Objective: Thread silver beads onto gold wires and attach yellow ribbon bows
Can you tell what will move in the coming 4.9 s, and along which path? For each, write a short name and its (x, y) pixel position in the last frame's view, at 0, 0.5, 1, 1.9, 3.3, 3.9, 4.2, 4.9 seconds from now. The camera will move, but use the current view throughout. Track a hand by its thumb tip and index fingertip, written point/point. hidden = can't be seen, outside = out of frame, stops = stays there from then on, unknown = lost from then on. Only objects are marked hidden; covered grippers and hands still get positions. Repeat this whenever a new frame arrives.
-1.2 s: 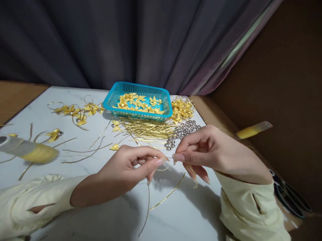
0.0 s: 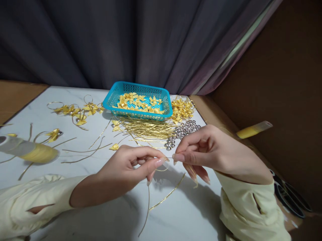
thin gold wire: (166, 163) (166, 163) (166, 162) (167, 158) (187, 193) (187, 227) outside outside
left hand: (162, 160)/(165, 167) (161, 159)/(165, 166) (161, 160)/(165, 166) (161, 155)/(160, 169) (199, 188)/(185, 177) (188, 219)/(178, 203) outside/(166, 224) outside/(102, 232)
right hand: (173, 166)/(177, 168) (173, 166)/(178, 168) (176, 163)/(178, 170) (174, 161)/(177, 172) (182, 197)/(181, 197) (190, 230)/(188, 240) outside outside

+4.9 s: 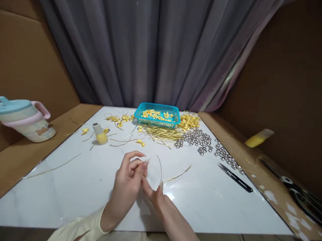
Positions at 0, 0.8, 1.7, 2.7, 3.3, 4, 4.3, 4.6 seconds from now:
left hand: (146, 161)/(142, 158) (143, 169)/(142, 162) (136, 164)/(141, 169) (141, 169)/(149, 171) stops
right hand: (156, 178)/(140, 173) (156, 157)/(149, 157) (140, 167)/(146, 173) (148, 168)/(153, 178) stops

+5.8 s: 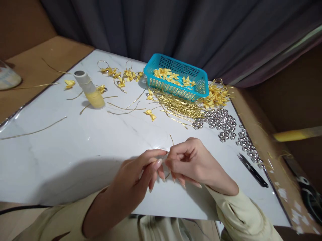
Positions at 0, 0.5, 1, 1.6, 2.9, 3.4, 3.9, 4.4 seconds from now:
right hand: (171, 166)/(175, 178) (174, 168)/(180, 177) (173, 169)/(181, 179) (171, 165)/(176, 179) (168, 160)/(172, 174) stops

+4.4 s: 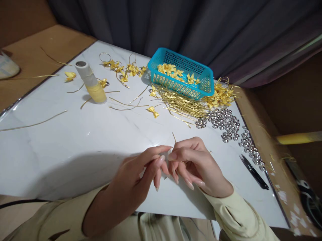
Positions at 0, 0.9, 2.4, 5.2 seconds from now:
thin gold wire: (169, 152) (152, 150) hidden hidden
pastel tumbler with blue lid, straw and pink handle: (6, 66) (6, 66) outside outside
left hand: (159, 159)/(170, 153) (140, 146)/(144, 149) outside/(8, 87) unknown
right hand: (173, 158)/(175, 172) (158, 157)/(162, 171) outside unknown

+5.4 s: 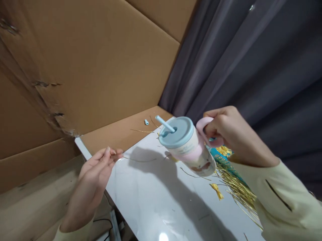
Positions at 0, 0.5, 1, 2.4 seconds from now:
pastel tumbler with blue lid, straw and pink handle: (189, 147) (178, 169) (179, 170) (178, 166)
left hand: (116, 148)/(114, 155) (130, 150)/(131, 156) (134, 151)/(135, 155) (135, 151)/(136, 155)
right hand: (206, 129)/(218, 130) (179, 148)/(178, 155) (175, 146)/(174, 149) (171, 142)/(169, 143)

